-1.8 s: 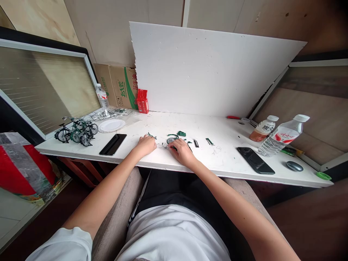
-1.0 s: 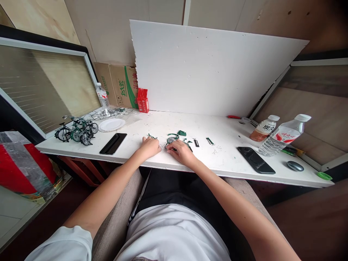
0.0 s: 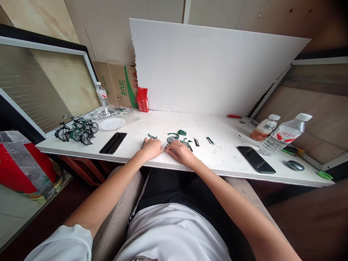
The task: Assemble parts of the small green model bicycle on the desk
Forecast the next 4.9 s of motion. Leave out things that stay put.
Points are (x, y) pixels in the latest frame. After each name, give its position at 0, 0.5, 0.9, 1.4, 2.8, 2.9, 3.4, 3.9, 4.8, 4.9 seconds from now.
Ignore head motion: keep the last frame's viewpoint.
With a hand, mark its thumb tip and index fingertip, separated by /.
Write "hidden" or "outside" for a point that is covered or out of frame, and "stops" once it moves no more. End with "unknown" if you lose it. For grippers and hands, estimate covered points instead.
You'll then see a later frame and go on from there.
small dark model bicycle part: (164, 149) (176, 141) (174, 141) (174, 141) (175, 143) (175, 143) (175, 143) (175, 143) (172, 141) (172, 141)
left hand: (161, 148)/(160, 151) (160, 132)/(161, 135) (175, 139)/(176, 137) (172, 138)/(171, 137) (178, 146)/(177, 146) (178, 146)/(176, 146) (178, 146)/(176, 146) (178, 145)/(177, 147) (174, 147)/(170, 146) (173, 147)/(170, 147)
right hand: (168, 150)/(166, 152) (178, 142)/(173, 145) (179, 144)/(174, 146) (178, 141)/(176, 143) (176, 140)/(174, 142) (176, 140)/(174, 142) (176, 140)/(174, 142) (176, 140)/(174, 142) (169, 146)/(171, 139) (169, 147)/(171, 139)

